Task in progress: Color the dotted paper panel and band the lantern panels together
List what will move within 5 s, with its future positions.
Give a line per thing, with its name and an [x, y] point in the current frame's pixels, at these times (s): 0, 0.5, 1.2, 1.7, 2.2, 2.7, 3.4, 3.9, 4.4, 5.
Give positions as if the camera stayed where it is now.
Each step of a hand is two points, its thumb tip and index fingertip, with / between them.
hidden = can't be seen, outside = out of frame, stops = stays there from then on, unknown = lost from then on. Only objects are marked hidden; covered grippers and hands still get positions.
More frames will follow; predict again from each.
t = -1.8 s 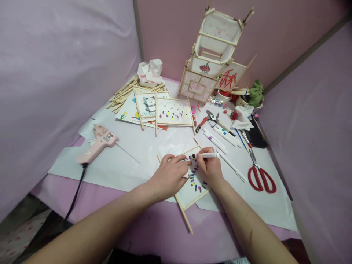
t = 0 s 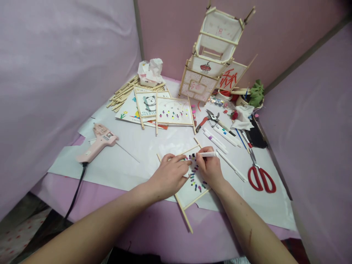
white marker with black tip: [205, 155] [206, 155] [205, 155] [220, 153] [204, 156] [202, 155] stops
right hand: [197, 154]/[199, 156] [199, 154]/[201, 156] [197, 154]/[199, 156] [210, 151]/[211, 153] [196, 154]/[197, 157] stops

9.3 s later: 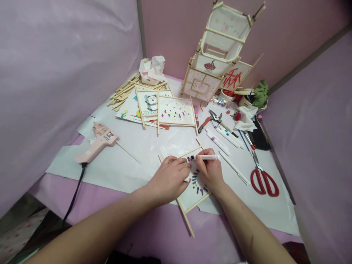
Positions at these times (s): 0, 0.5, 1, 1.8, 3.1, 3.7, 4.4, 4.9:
white marker with black tip: [204, 157] [207, 157] [204, 157] [204, 157] [215, 156] [205, 158] stops
left hand: [189, 179]/[187, 180] [189, 179]/[188, 179] [188, 178]/[189, 179] [188, 179]/[188, 180] [192, 188]/[191, 186] stops
right hand: [197, 156]/[199, 158] [199, 156]/[200, 158] [198, 156]/[199, 159] [197, 156]/[199, 159] [206, 154]/[208, 156] [197, 157]/[197, 160] stops

